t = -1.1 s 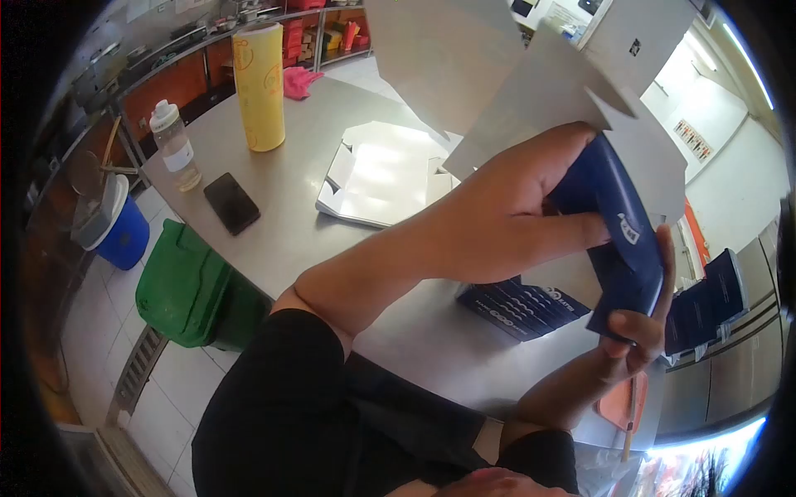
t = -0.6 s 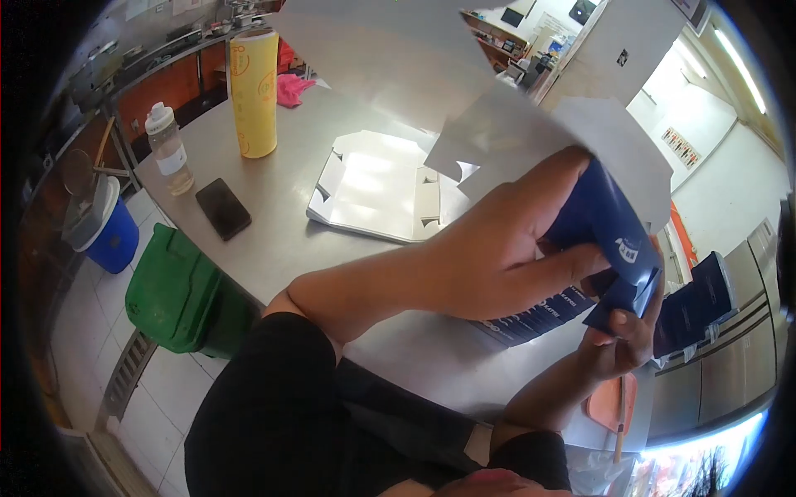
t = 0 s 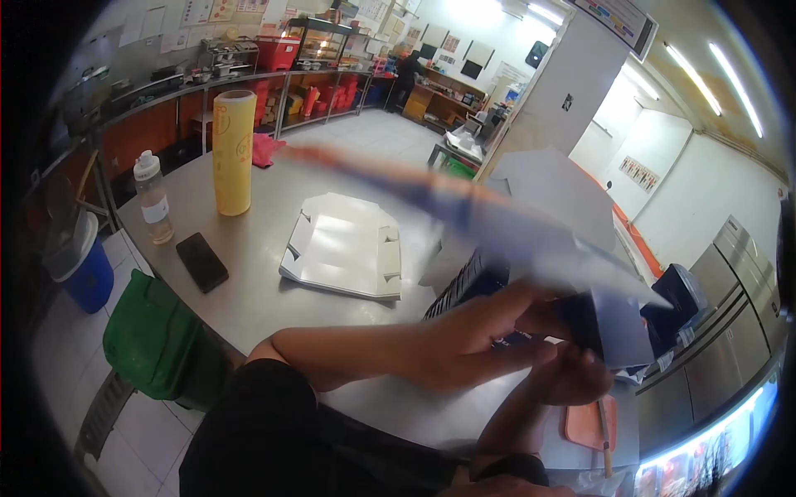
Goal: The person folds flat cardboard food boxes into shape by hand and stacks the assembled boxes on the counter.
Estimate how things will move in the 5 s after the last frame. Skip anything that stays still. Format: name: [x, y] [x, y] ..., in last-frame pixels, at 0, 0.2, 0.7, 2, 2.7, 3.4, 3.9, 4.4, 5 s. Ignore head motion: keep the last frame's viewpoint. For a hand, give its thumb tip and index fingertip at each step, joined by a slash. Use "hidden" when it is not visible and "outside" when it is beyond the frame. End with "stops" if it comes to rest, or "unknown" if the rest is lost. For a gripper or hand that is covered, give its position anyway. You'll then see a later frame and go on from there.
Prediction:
blue and orange cardboard food box: [547, 255] [555, 265] [600, 285] [594, 252] [544, 230] [545, 281] [532, 282] [561, 267] [567, 255]
left hand: [538, 361]/[573, 293] [541, 321]/[557, 254] [497, 362]/[573, 346] [531, 321]/[544, 320] [486, 233]/[434, 152] [512, 338]/[564, 298] [507, 334]/[547, 290] [521, 338]/[557, 295] [515, 331]/[554, 295]
right hand: [575, 345]/[607, 329] [520, 358]/[589, 338] [600, 374]/[644, 351] [575, 304]/[587, 296] [608, 307]/[573, 304] [576, 364]/[586, 306] [560, 318]/[589, 286] [546, 316]/[544, 288] [532, 317]/[540, 298]

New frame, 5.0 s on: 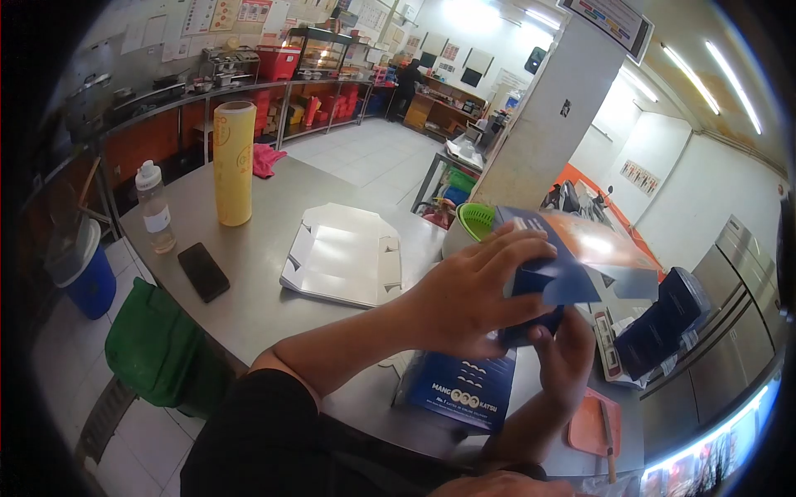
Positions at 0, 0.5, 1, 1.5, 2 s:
blue and orange cardboard food box: [566, 263] [575, 229] [573, 232] [570, 240] [579, 249]
left hand: [515, 340]/[553, 304] [517, 314]/[533, 288] [516, 312]/[529, 279] [520, 321]/[536, 276] [511, 320]/[534, 298]
right hand: [531, 326]/[540, 306] [557, 304]/[563, 307] [575, 371]/[568, 317] [555, 311]/[563, 317] [559, 308]/[560, 300]

